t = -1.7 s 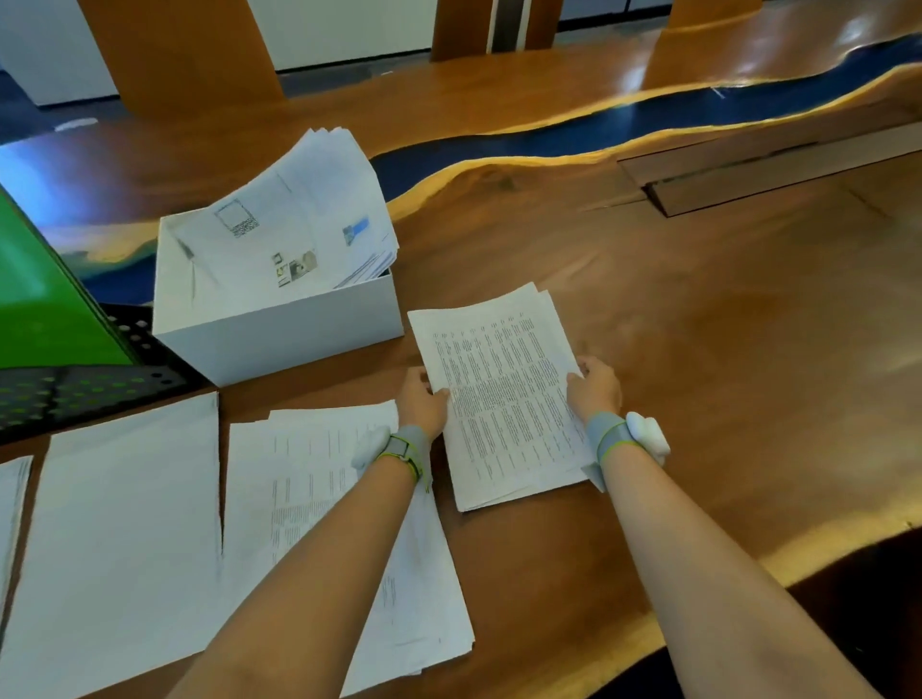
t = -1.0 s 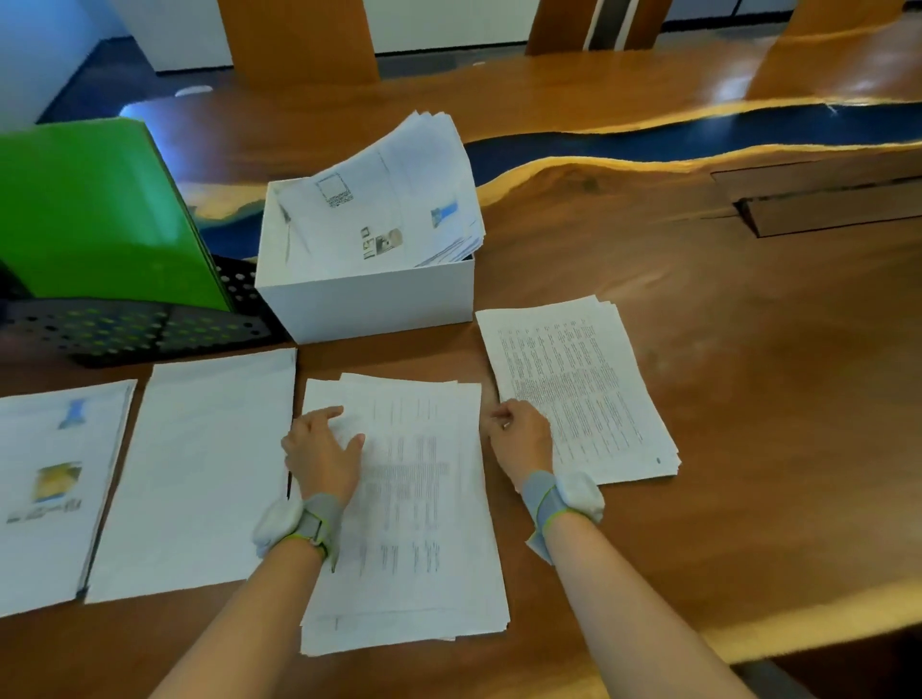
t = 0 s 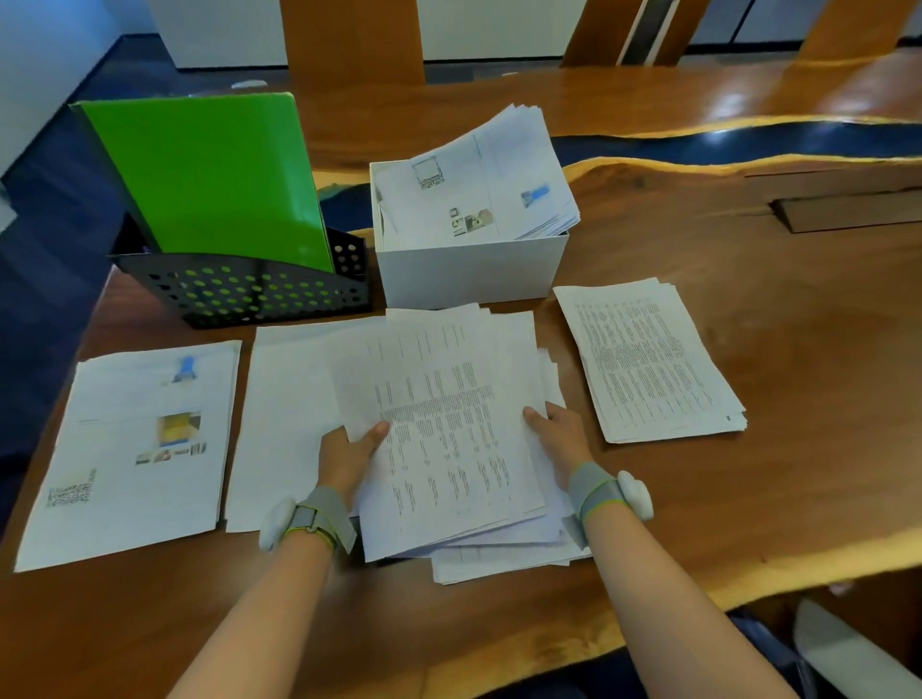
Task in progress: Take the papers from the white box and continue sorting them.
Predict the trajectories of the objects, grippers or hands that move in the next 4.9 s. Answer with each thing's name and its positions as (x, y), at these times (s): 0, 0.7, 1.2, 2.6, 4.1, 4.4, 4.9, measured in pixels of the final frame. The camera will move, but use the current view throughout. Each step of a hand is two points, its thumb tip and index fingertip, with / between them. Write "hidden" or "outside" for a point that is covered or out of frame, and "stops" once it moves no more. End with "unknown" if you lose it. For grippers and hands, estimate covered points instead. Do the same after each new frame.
sheet with sparse printed columns: (434, 425) (431, 432) (475, 394) (666, 342) (652, 355) stops
thin bunch of blank sheets: hidden hidden hidden (553, 432) (491, 442) (496, 398) (491, 301)
left hand: (388, 424)/(382, 422) (367, 426)/(359, 425) (411, 384)/(400, 404) (535, 386)/(493, 366) (431, 431)/(412, 425) (436, 394)/(429, 378) (436, 319)/(420, 296)
right hand: (526, 409)/(518, 413) (544, 404)/(552, 418) (520, 388)/(533, 385) (600, 374)/(608, 351) (552, 393)/(551, 409) (531, 353)/(549, 336) (518, 298)/(526, 276)

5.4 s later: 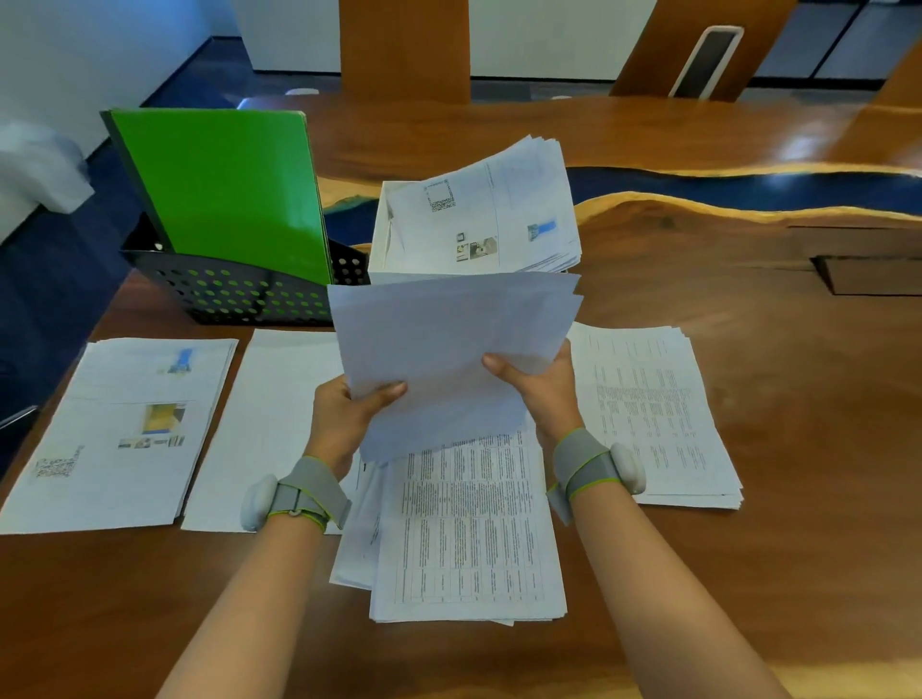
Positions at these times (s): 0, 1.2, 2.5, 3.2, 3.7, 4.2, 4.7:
thin bunch of blank sheets: (448, 363) (379, 376) (250, 419) (284, 428) stops
bunch of printed text sheets: (467, 504) (467, 504) (467, 504) (467, 504) (477, 492) (446, 461) (431, 462)
left hand: (404, 385)/(393, 371) (324, 375)/(320, 365) (339, 466)/(319, 422) (415, 464)/(394, 435) (439, 473)/(417, 469) (385, 435)/(385, 433) (365, 436)/(345, 458)
right hand: (482, 361)/(523, 326) (467, 382)/(467, 384) (398, 460)/(422, 421) (491, 450)/(517, 417) (486, 464)/(516, 432) (531, 424)/(539, 420) (539, 441)/(555, 454)

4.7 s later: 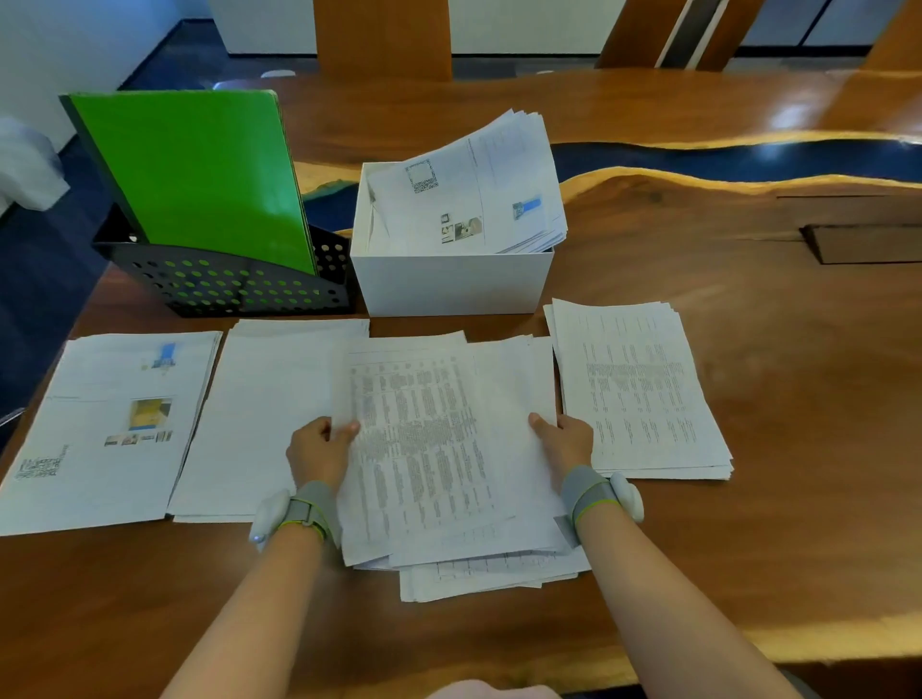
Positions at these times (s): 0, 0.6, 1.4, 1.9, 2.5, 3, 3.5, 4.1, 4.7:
bunch of printed text sheets: (421, 445) (436, 461) (429, 456) (378, 419) (448, 446) (462, 332) (476, 321) (500, 339) (626, 393)
left hand: (355, 423)/(334, 446) (394, 438)/(365, 423) (380, 421)/(371, 418) (330, 393)/(321, 396) (403, 417)/(384, 408) (421, 350)/(409, 322) (423, 300)/(411, 279) (444, 370)/(437, 362) (557, 412)/(549, 424)
right hand: (529, 420)/(546, 432) (533, 409)/(531, 422) (518, 423)/(524, 428) (523, 427)/(551, 443) (504, 421)/(505, 408) (498, 336)/(508, 316) (514, 295)/(525, 286) (544, 367)/(543, 360) (686, 397)/(687, 404)

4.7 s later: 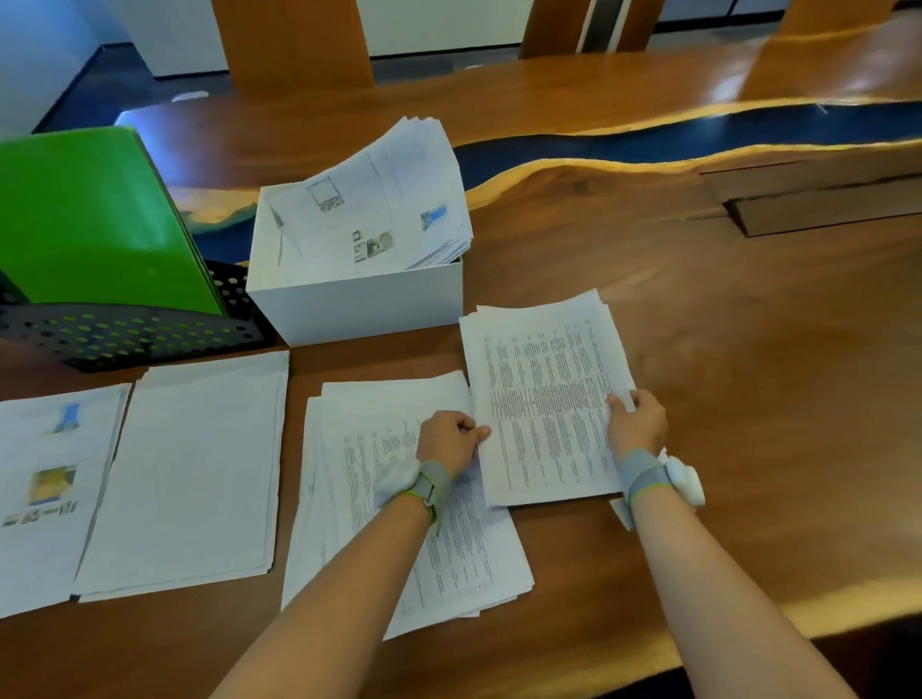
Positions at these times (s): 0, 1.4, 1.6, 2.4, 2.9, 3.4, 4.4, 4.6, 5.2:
bunch of printed text sheets: (549, 399) (573, 389) stops
bunch of printed text sheets: (425, 512) (414, 506) (399, 512) (345, 495) (324, 474) (299, 465) (303, 495) (338, 492) (375, 451)
left hand: (484, 426)/(477, 440) (365, 501)/(328, 487) (351, 495)/(337, 489) (281, 478)/(265, 513) (260, 460)/(245, 448) (244, 458)/(243, 459) (243, 480)/(239, 478) (281, 477)/(276, 475) (331, 454)/(324, 437)
right hand: (613, 395)/(617, 401) (469, 451)/(475, 419) (465, 455)/(471, 433) (451, 456)/(473, 434) (434, 441)/(451, 437) (436, 435)/(449, 450) (468, 441)/(470, 427) (449, 437)/(448, 441) (434, 423)/(438, 395)

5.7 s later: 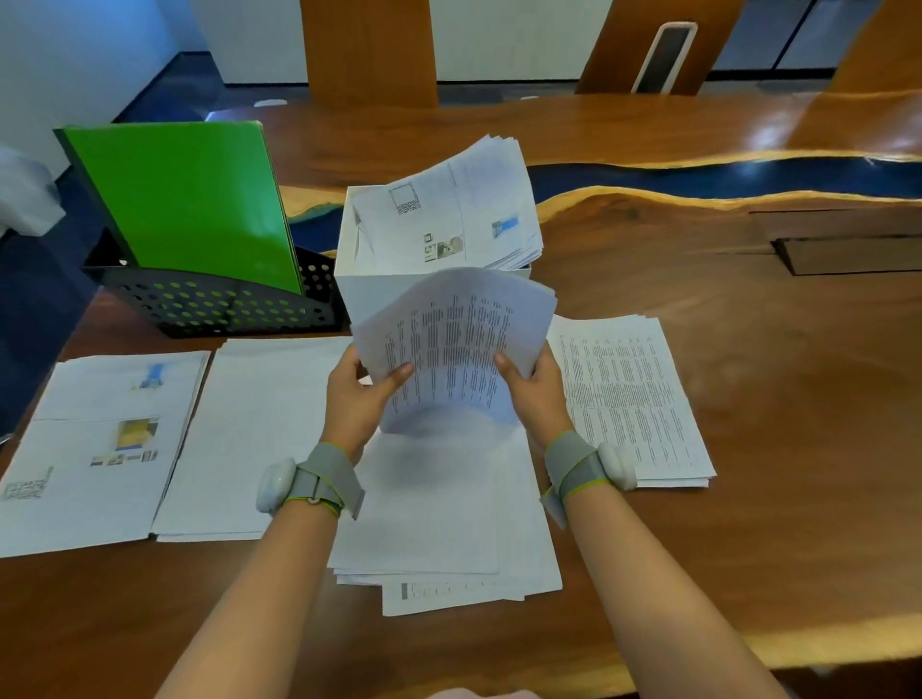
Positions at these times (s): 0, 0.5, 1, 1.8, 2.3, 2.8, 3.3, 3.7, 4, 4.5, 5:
bunch of printed text sheets: (452, 350) (499, 384) (601, 406) (622, 399) stops
bunch of blank sheets: (439, 497) (439, 497) (439, 497) (439, 497) (439, 460) (410, 443) (413, 445) (416, 450) (410, 455) (418, 449) (443, 402)
left hand: (406, 362)/(388, 336) (435, 395)/(437, 402) (543, 404)/(535, 416) (442, 409)/(437, 399) (375, 454)/(357, 449) (340, 449)/(326, 465) (327, 436)/(329, 452) (341, 438)/(331, 440) (347, 443)/(336, 448) (376, 415)/(349, 411) (379, 388)/(394, 400)
right hand: (496, 355)/(512, 332) (569, 359)/(566, 364) (634, 384)/(645, 369) (557, 399)/(554, 390) (489, 438)/(503, 421) (489, 426)/(487, 430) (502, 429)/(515, 441) (516, 428)/(522, 443) (503, 422)/(494, 437) (476, 429)/(467, 409) (483, 388)/(471, 363)

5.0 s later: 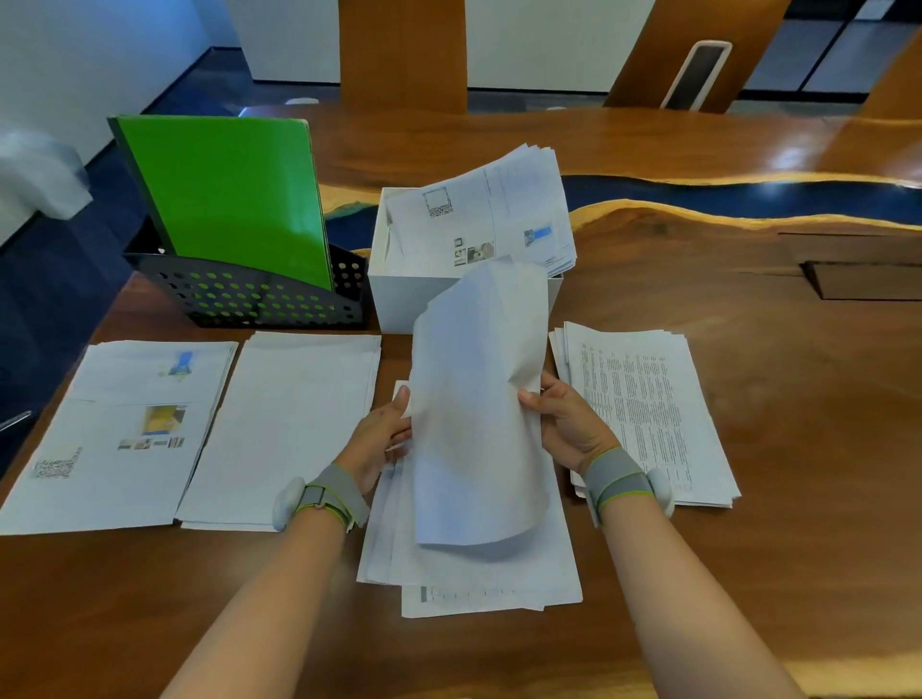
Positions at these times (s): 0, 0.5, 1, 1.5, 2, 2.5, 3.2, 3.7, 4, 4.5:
bunch of blank sheets: (478, 406) (462, 371) (457, 365) (369, 406) (277, 422) (286, 426) stops
single blank sheet: (483, 562) (483, 562) (483, 562) (483, 562) (483, 562) (483, 562) (483, 562) (461, 481) (465, 483) (420, 428)
left hand: (410, 389)/(422, 402) (414, 366)/(402, 351) (415, 388)/(405, 371) (315, 403)/(305, 402) (232, 414)/(214, 405) (255, 423)/(218, 402) (415, 470)/(401, 457) (422, 467)/(408, 443) (430, 469)/(405, 439) (383, 435)/(376, 425)
right hand: (514, 395)/(504, 369) (516, 367)/(518, 352) (501, 384)/(506, 366) (445, 421)/(439, 429) (352, 426)/(358, 427) (352, 417)/(366, 428) (487, 467)/(501, 435) (481, 470)/(493, 439) (485, 467)/(493, 439) (520, 419)/(519, 416)

